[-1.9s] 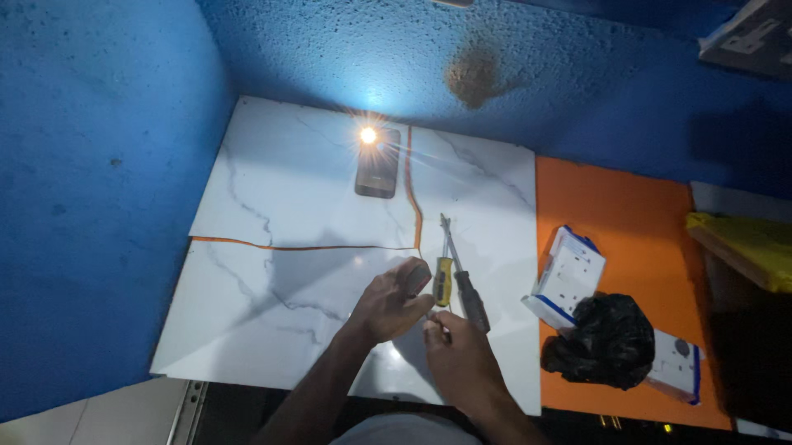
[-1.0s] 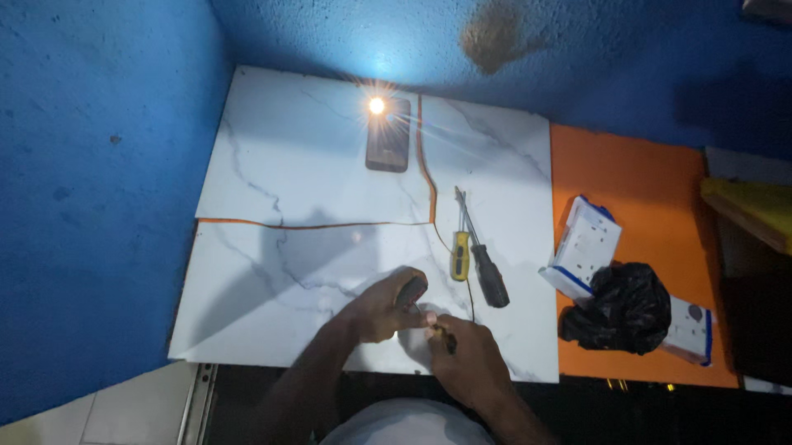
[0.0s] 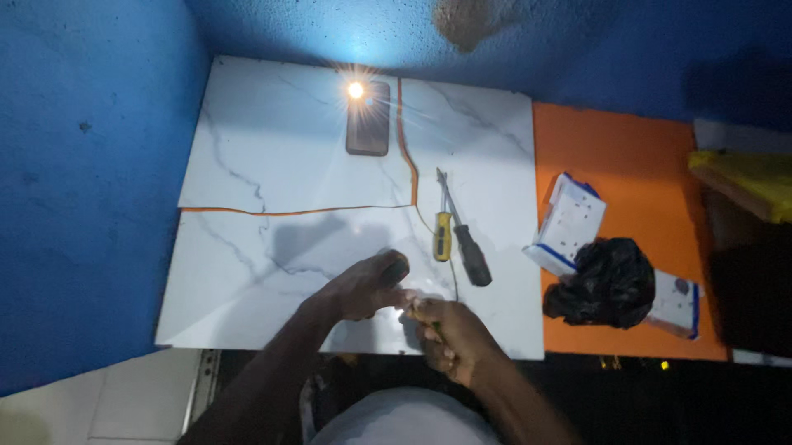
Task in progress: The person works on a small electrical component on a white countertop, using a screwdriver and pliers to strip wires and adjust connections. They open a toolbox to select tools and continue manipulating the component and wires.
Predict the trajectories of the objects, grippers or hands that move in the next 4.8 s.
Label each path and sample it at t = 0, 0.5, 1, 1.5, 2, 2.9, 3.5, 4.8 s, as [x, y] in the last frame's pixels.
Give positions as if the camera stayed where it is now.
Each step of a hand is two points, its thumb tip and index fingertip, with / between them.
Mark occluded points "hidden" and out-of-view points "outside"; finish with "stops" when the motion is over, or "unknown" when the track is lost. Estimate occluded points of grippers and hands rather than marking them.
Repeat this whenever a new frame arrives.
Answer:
black-handled bit screwdriver: [391, 273] [388, 275] [418, 265] [464, 308] [500, 356] [464, 331] [478, 264] [499, 265]
yellow-handled screwdriver: [421, 318] [414, 317] [462, 315] [501, 309] [514, 316] [544, 332] [600, 303] [574, 266]
red plastic bit holder: hidden hidden hidden [488, 267] [538, 313] [487, 283] [507, 258] hidden
left hand: [410, 298]/[402, 275] [406, 301]/[399, 277] [419, 270]/[418, 241] [468, 285]/[487, 274] [518, 331]/[542, 323] [420, 281]/[486, 266] [493, 283]/[492, 244] [509, 292]/[507, 282]
right hand: [420, 307]/[411, 318] [417, 306]/[407, 319] [467, 305]/[442, 305] [511, 315]/[496, 297] [527, 335]/[520, 315] [533, 355]/[509, 356] [597, 318]/[591, 278] [533, 266]/[521, 233]

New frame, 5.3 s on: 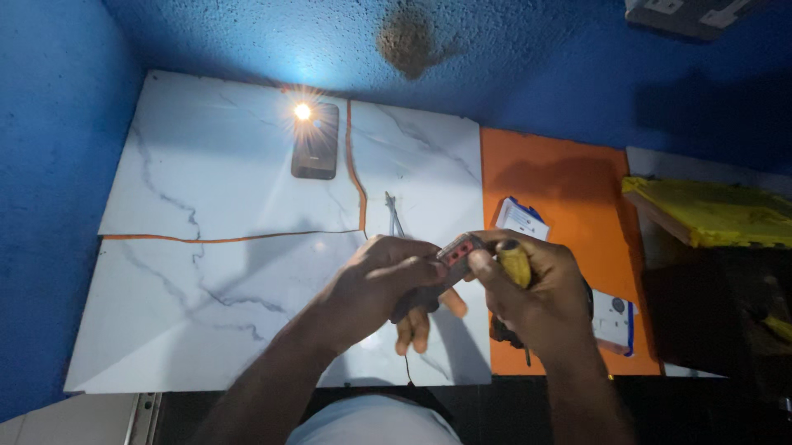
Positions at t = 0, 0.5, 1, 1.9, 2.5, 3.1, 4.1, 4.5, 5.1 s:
black-handled bit screwdriver: [427, 289] [476, 260] [445, 260] [449, 226] [425, 233] [418, 249] [378, 281] [360, 273] [361, 274]
yellow-handled screwdriver: [517, 279] [548, 283] [584, 297] [581, 268] [481, 293] [452, 300] [409, 310] [399, 297] [396, 303]
red plastic bit holder: [458, 253] [480, 239] [480, 233] [473, 213] [439, 232] hidden hidden hidden hidden
left hand: [442, 264]/[453, 283] [476, 277]/[475, 247] [440, 235]/[467, 222] [459, 233]/[463, 194] [442, 249]/[437, 209] [434, 292]/[443, 231] [405, 315]/[396, 262] [389, 298]/[384, 260] [388, 301]/[383, 265]
right hand: [477, 259]/[465, 253] [527, 247]/[508, 246] [640, 226]/[607, 233] [611, 257]/[638, 259] [474, 297]/[484, 284] [453, 311]/[445, 287] [400, 309]/[398, 301] [389, 299]/[383, 289] [386, 305]/[383, 292]

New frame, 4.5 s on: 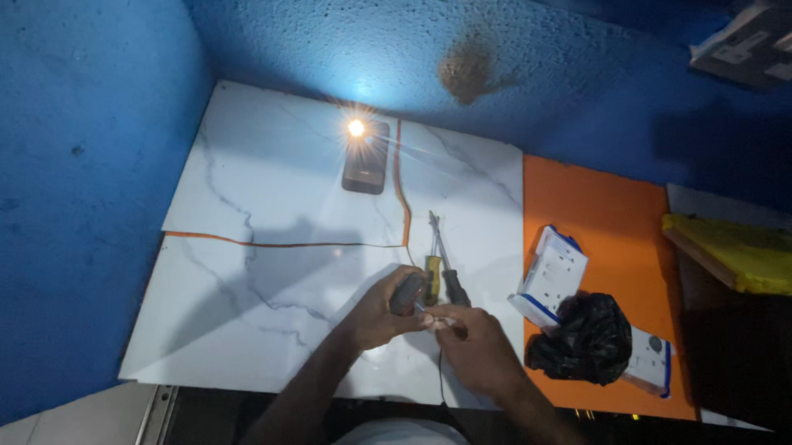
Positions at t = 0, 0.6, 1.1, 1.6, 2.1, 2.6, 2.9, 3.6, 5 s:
black-handled bit screwdriver: [405, 294] [405, 295] [406, 297] [407, 293] [408, 291] [407, 289] [403, 295] [354, 286] [407, 293]
yellow-handled screwdriver: [443, 321] [440, 328] [443, 321] [436, 323] [445, 323] [441, 326] [446, 322] [489, 344] [422, 335]
left hand: [433, 322]/[428, 282] [431, 325]/[426, 288] [434, 326]/[425, 292] [432, 330]/[426, 293] [430, 324]/[420, 291] [434, 330]/[424, 287] [423, 317]/[426, 285] [372, 275]/[383, 252] [422, 296]/[433, 288]
right hand: [433, 323]/[426, 312] [430, 329]/[427, 315] [432, 323]/[423, 317] [434, 333]/[424, 319] [427, 323]/[421, 311] [436, 330]/[426, 313] [441, 331]/[431, 311] [471, 341]/[466, 316] [418, 348]/[417, 333]

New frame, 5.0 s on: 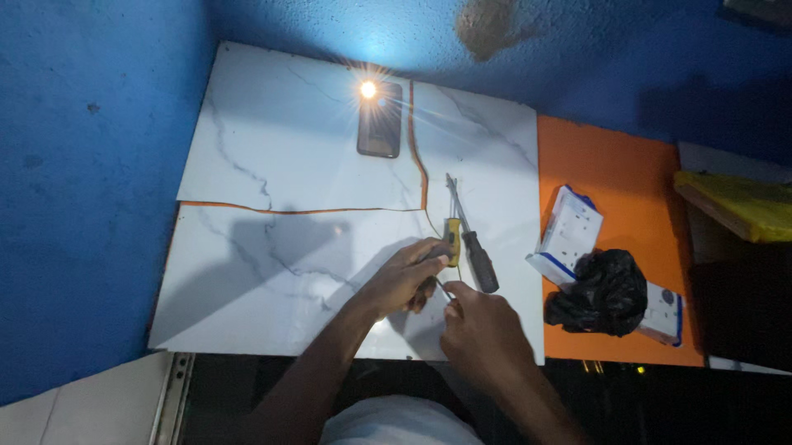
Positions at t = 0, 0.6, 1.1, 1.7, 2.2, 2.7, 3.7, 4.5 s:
black-handled bit screwdriver: [429, 257] [414, 259] [412, 254] [435, 248] [502, 263] [584, 268] [555, 297] [528, 252]
yellow-handled screwdriver: [450, 297] [449, 300] [444, 302] [456, 304] [544, 285] [557, 261] [564, 268] [525, 236]
red plastic bit holder: hidden hidden hidden hidden [473, 248] [520, 247] [512, 252] [474, 220]
left hand: [447, 259]/[453, 251] [438, 273]/[428, 255] [433, 267]/[425, 253] [436, 272]/[430, 227] [492, 276]/[476, 242] [519, 257]/[508, 253] [504, 275]/[492, 274] [482, 218]/[459, 235]
right hand: [448, 309]/[443, 295] [443, 300]/[440, 312] [440, 302]/[438, 308] [458, 306]/[444, 313] [516, 302]/[511, 268] [525, 265]/[505, 256] [527, 263]/[509, 262] [489, 230]/[478, 223]

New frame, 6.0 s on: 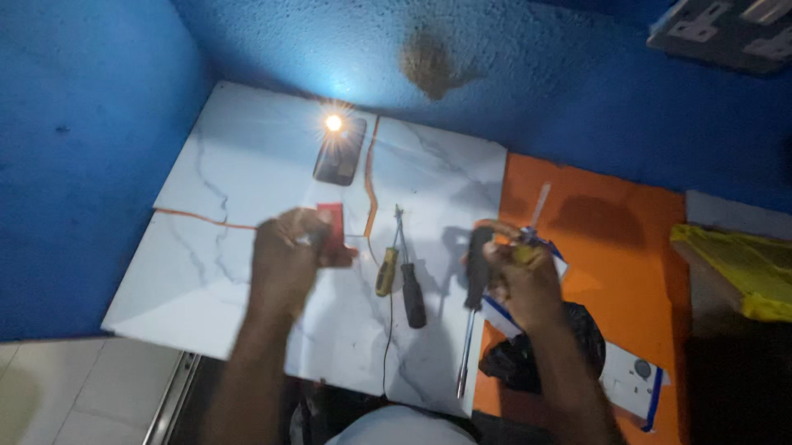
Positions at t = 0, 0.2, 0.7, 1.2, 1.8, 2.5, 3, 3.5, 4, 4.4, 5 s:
black-handled bit screwdriver: [475, 287] [471, 258] [447, 246] [439, 236] stops
yellow-handled screwdriver: [528, 242] [518, 222] [472, 207] [477, 209] [408, 288] [396, 290] [359, 285] [281, 219] [275, 213] stops
red plastic bit holder: [332, 232] [349, 226] [341, 239] [331, 238] [333, 239] [338, 250] [314, 250] [245, 229] [238, 217] [245, 215] [240, 205]
left hand: [327, 208]/[341, 227] [333, 212]/[354, 223] [326, 228]/[339, 231] [309, 254]/[316, 229] [315, 244]/[335, 232] [326, 255]/[333, 244] [310, 251]/[317, 237] [249, 219]/[260, 218] [243, 219]/[246, 207] [248, 219]/[249, 208] [234, 204]/[247, 194]
right hand: [488, 238]/[481, 218] [490, 224]/[484, 212] [454, 210]/[458, 214] [460, 210]/[469, 217] [409, 300]/[401, 302] [394, 299]/[393, 311] [334, 294]/[334, 277] [259, 220]/[260, 216] [263, 201]/[254, 205] [253, 213]/[249, 205] [253, 194]/[245, 191]

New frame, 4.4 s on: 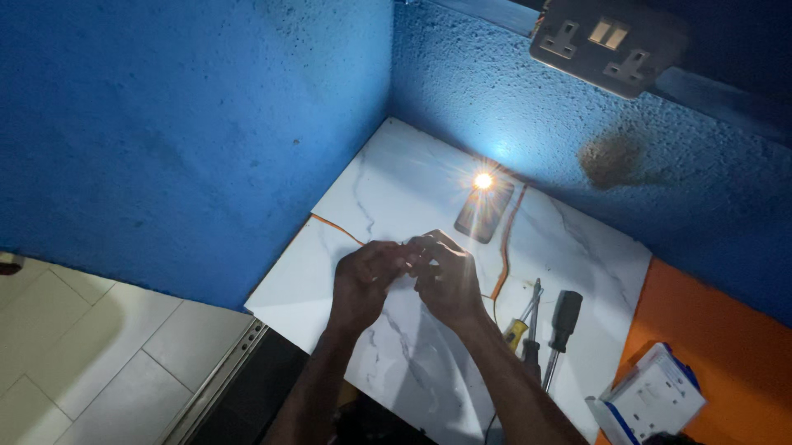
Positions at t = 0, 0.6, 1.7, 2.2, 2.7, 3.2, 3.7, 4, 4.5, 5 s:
yellow-handled screwdriver: [428, 262] [426, 264] [424, 265] [463, 282] [487, 294] [491, 305] [500, 325] [497, 314] [501, 365] [580, 360]
red plastic bit holder: [398, 260] [399, 250] [404, 218] [442, 227] [467, 236] [474, 246] [487, 252] [487, 255] [443, 274] [469, 319]
left hand: [401, 264]/[403, 254] [394, 248]/[408, 243] [406, 234]/[406, 216] [445, 229]/[454, 227] [463, 233]/[470, 231] [470, 241]/[480, 239] [478, 249]/[491, 252] [476, 251]/[490, 254] [453, 277]/[453, 270] [476, 325]/[472, 320]
right hand: [411, 262]/[410, 254] [414, 244]/[406, 239] [428, 281]/[412, 289] [476, 290]/[450, 295] [489, 303]/[481, 299] [497, 306]/[486, 308] [510, 314]/[481, 327] [498, 318]/[487, 331] [488, 366]/[488, 360] [570, 361]/[582, 367]

